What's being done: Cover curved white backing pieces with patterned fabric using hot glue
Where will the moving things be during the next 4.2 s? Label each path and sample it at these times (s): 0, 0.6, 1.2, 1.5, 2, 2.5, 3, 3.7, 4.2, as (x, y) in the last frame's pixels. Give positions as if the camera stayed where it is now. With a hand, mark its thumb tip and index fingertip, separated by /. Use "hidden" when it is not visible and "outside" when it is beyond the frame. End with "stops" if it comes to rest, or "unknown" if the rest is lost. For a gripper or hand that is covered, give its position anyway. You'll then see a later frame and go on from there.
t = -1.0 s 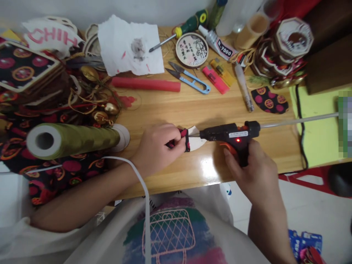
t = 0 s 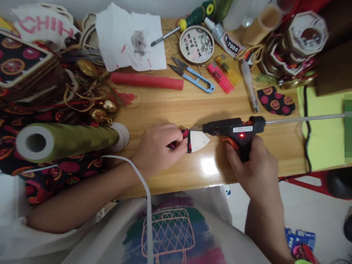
black hot glue gun: (238, 132) (240, 132) (239, 132) (239, 131) (241, 132) (237, 133) (241, 132) (240, 135) (240, 140)
right hand: (226, 145)/(237, 145) (228, 145)/(239, 146) (227, 146)/(239, 146) (227, 145)/(240, 146) (228, 145)/(241, 148) (227, 145)/(241, 147) (229, 146)/(244, 150) (227, 149)/(243, 151) (232, 152)/(247, 157)

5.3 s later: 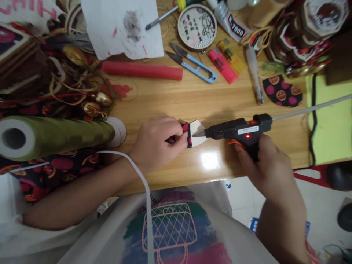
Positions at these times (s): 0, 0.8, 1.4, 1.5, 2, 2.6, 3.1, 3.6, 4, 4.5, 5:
black hot glue gun: (243, 133) (243, 125) (242, 130) (242, 127) (267, 132) (258, 122) stops
left hand: (184, 132)/(178, 146) (184, 132)/(178, 145) (185, 132)/(179, 144) (186, 132)/(179, 144) (186, 133)/(179, 143) (187, 134)/(181, 143) (192, 141)/(195, 141) (194, 150)/(190, 129) (195, 152)/(190, 129) (197, 149)/(191, 127) (197, 146)/(193, 126)
right hand: (234, 144)/(247, 146) (235, 140)/(248, 143) (226, 145)/(246, 144) (226, 144)/(247, 143) (246, 146)/(260, 147) (242, 133)/(260, 131) (197, 154)/(202, 145) (204, 148)/(206, 140) (207, 133)/(208, 141) stops

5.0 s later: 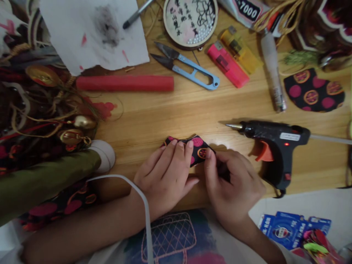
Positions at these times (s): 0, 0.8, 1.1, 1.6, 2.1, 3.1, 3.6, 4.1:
left hand: (196, 170)/(191, 145) (194, 167)/(189, 144) (194, 164)/(193, 142) (192, 169)/(190, 146) (188, 173)/(191, 148) (194, 177)/(194, 151) (197, 179)/(190, 151) (200, 181)/(188, 151)

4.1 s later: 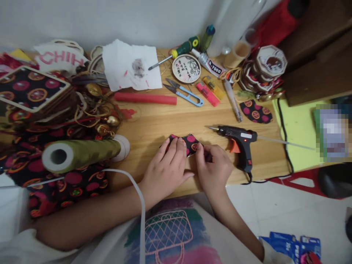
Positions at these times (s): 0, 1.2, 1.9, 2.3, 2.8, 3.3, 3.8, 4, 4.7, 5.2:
curved white backing piece with patterned fabric: (184, 144) (185, 145) (186, 145) (187, 145) (187, 145) (185, 146) (183, 150) (182, 155) (199, 193) (200, 205)
left hand: (194, 168)/(185, 145) (195, 170)/(186, 142) (183, 162)/(188, 146) (183, 162)/(185, 147) (183, 161)/(185, 146) (185, 156)/(176, 142) (182, 157)/(171, 140) (183, 161)/(175, 140) (204, 191)/(193, 177) (206, 202)/(201, 192)
right hand: (199, 144)/(199, 153) (200, 144)/(200, 151) (186, 159)/(187, 142) (184, 159)/(187, 142) (182, 159)/(186, 140) (201, 155)/(200, 143) (203, 156)/(201, 153) (197, 158)/(199, 156) (212, 192)/(211, 186) (214, 197)/(219, 204)

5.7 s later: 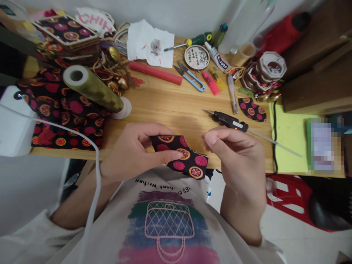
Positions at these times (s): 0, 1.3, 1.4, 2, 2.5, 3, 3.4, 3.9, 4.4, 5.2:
curved white backing piece with patterned fabric: (180, 155) (179, 162) (179, 162) (174, 156) (170, 143) (172, 121) (173, 123) (174, 122) (165, 127) (155, 128)
left hand: (182, 154)/(181, 145) (182, 164)/(181, 154) (182, 163)/(180, 154) (177, 154)/(173, 147) (173, 142)/(170, 137) (173, 123)/(169, 117) (173, 121)/(169, 110) (174, 124)/(169, 113) (165, 123)/(157, 116) (155, 123)/(153, 118)
right hand: (204, 136)/(207, 138) (206, 140)/(208, 150) (208, 139)/(210, 153) (205, 139)/(206, 137) (233, 114)/(228, 138) (197, 123)/(208, 117) (213, 115)/(222, 104) (205, 136)/(204, 140) (219, 129)/(231, 139) (152, 18)/(160, 29)

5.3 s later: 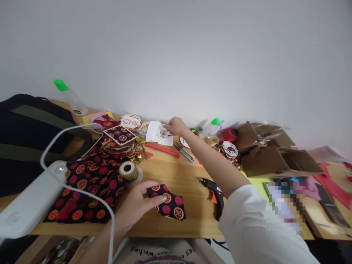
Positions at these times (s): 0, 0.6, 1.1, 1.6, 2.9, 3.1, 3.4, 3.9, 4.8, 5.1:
curved white backing piece with patterned fabric: (167, 201) (173, 191) (194, 200) (204, 205) (173, 200) (172, 196) (168, 195) (166, 192) stops
left hand: (168, 197)/(164, 190) (173, 188)/(169, 183) (194, 200)/(190, 192) (201, 204)/(201, 193) (174, 199)/(170, 189) (173, 195)/(169, 188) (169, 190)/(165, 185) (166, 187)/(162, 182) stops
right hand: (161, 127)/(164, 125) (166, 138)/(172, 154) (200, 198)/(200, 204) (215, 196)/(214, 204) (199, 208)/(195, 199) (190, 207)/(195, 192) (180, 203)/(188, 185) (179, 205)/(189, 185) (167, 202)/(183, 180) (164, 205)/(178, 180)

